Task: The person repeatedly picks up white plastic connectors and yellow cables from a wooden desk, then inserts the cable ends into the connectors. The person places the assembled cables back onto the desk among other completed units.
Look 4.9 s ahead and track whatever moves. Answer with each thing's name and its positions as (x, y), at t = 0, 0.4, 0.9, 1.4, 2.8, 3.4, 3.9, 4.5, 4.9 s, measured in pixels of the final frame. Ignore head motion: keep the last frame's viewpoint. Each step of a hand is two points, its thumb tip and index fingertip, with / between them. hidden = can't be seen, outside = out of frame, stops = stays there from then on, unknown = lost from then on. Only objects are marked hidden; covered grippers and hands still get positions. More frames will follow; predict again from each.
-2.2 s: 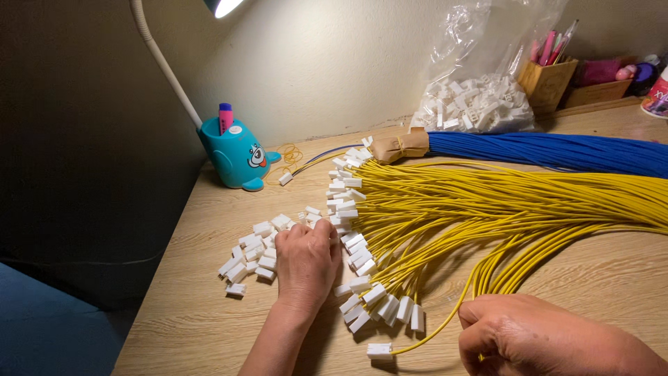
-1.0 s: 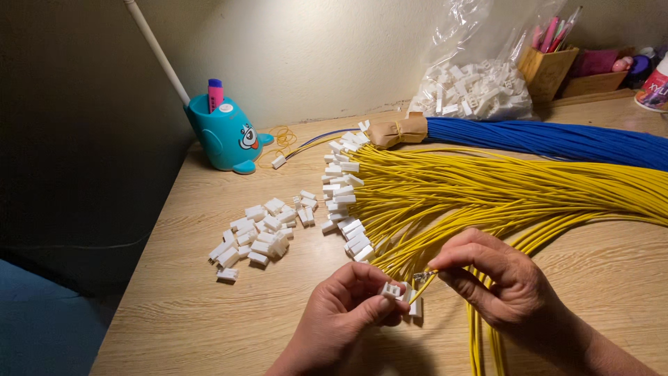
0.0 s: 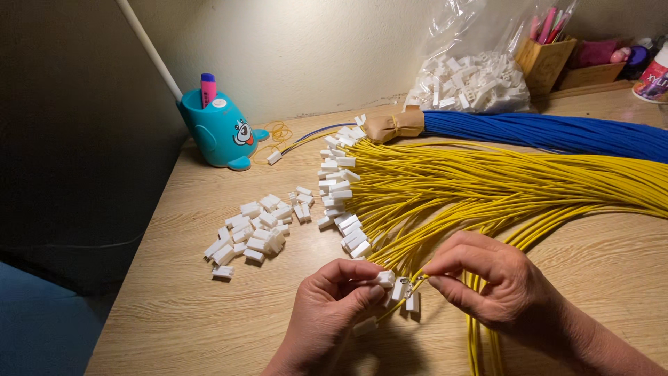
white plastic connector: (385, 279) (386, 281) (384, 279) (383, 279) (392, 290) (394, 292) (397, 291) (401, 255) (377, 210)
yellow cable: (423, 278) (421, 281) (406, 292) (454, 332) (430, 289) (423, 287) (421, 288) (422, 256) (392, 209)
left hand: (383, 289)/(378, 274) (384, 293)/(379, 276) (378, 285)/(376, 276) (380, 289)/(378, 279) (388, 298)/(389, 273) (389, 299)/(390, 282) (397, 305)/(387, 276) (402, 265)/(393, 237) (378, 219)/(369, 201)
right hand: (433, 281)/(426, 277) (430, 286)/(424, 280) (425, 299)/(417, 297) (450, 301)/(436, 311) (437, 290)/(433, 287) (430, 292)/(424, 285) (427, 291)/(425, 288) (428, 262)/(427, 252) (398, 209)/(396, 207)

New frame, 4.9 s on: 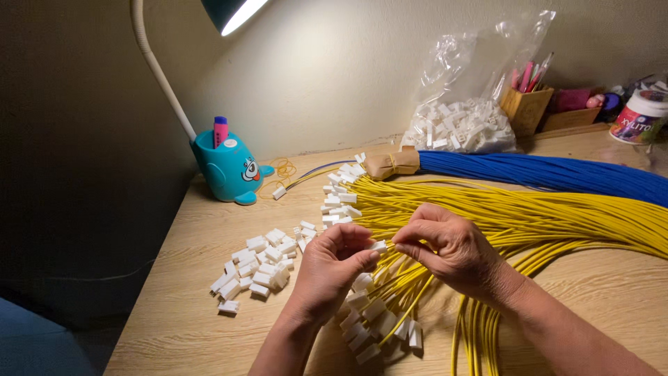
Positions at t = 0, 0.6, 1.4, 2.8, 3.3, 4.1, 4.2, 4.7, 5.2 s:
white plastic connector: hidden hidden hidden hidden (353, 243) (366, 250) stops
yellow cable: hidden hidden (394, 283) (393, 264) (394, 243) (391, 242) (391, 243) (392, 241) (392, 247)
left hand: (379, 255)/(370, 238) (371, 255)/(367, 246) (305, 249)/(311, 243) (305, 246)/(313, 254) (356, 251)/(355, 229) (369, 261)/(365, 245) (371, 264)/(366, 246) (366, 254)/(365, 248) (357, 251)/(367, 242)
right hand: (397, 247)/(395, 245) (414, 300)/(404, 283) (405, 283)/(403, 284) (400, 268)/(390, 266) (404, 247)/(394, 238) (402, 244)/(403, 241) stops

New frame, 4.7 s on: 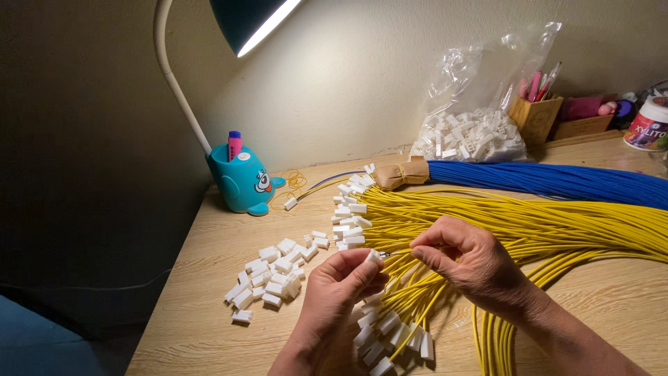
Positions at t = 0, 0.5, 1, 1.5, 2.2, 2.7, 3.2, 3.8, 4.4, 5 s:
white plastic connector: (375, 259) (376, 259) (382, 265) (383, 267) (385, 270) hidden hidden hidden hidden hidden
yellow cable: (403, 251) (403, 257) (398, 266) (396, 269) (394, 271) hidden hidden hidden hidden hidden
yellow cable: hidden hidden hidden hidden hidden hidden (478, 315) (477, 317) (406, 275) (412, 239)
left hand: (377, 264)/(376, 258) (368, 262)/(378, 253) (378, 265)/(384, 257) (377, 265)/(385, 262) (380, 267)/(386, 264) (313, 255)/(311, 245) (313, 260)/(308, 246) (311, 257)/(306, 253) (309, 256)/(313, 257) (356, 240)/(361, 228)
right hand: (414, 253)/(415, 251) (413, 257)/(414, 257) (404, 267)/(411, 268) (401, 269)/(409, 269) (396, 272)/(402, 273) (469, 359)/(466, 359) unknown

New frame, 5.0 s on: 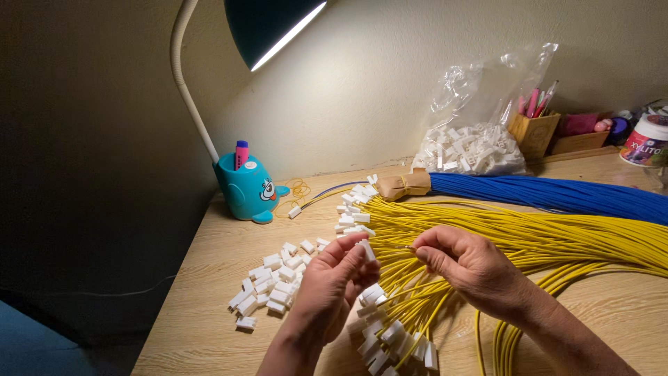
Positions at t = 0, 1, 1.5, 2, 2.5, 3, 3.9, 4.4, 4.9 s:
white plastic connector: (366, 251) (377, 263) (381, 269) (384, 272) (386, 269) (387, 275) hidden hidden hidden
yellow cable: (416, 249) (409, 266) (407, 267) (408, 269) (400, 272) (399, 276) hidden hidden hidden
yellow cable: (478, 336) (478, 336) (478, 336) (478, 336) (478, 336) (478, 336) (478, 336) (486, 319) (430, 290)
left hand: (361, 249)/(366, 237) (376, 268)/(377, 258) (374, 273)/(382, 258) (377, 272)/(384, 266) (380, 270)/(381, 263) (381, 272)/(383, 266) (316, 242)/(320, 230) (325, 252)/(327, 250) (328, 295)/(321, 295)
right hand: (419, 253)/(413, 254) (418, 267)/(417, 266) (417, 267)/(415, 266) (411, 268)/(417, 275) (406, 272)/(410, 275) (401, 276)/(409, 282) outside outside (433, 278)/(424, 277)

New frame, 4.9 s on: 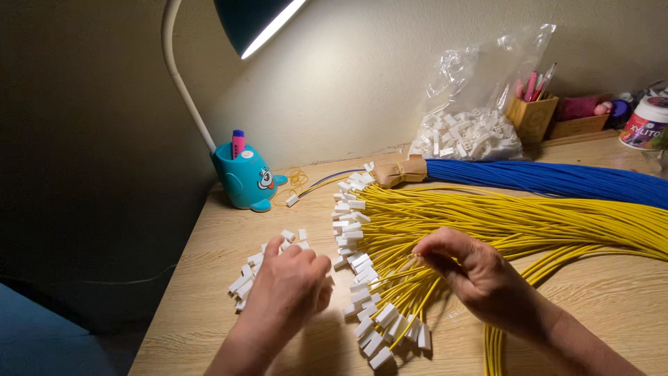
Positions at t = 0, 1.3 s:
yellow cable: (409, 265) (369, 262)
left hand: (324, 279)/(317, 279) (346, 259)/(345, 256)
right hand: (424, 260)/(416, 260) (395, 268)/(394, 267)

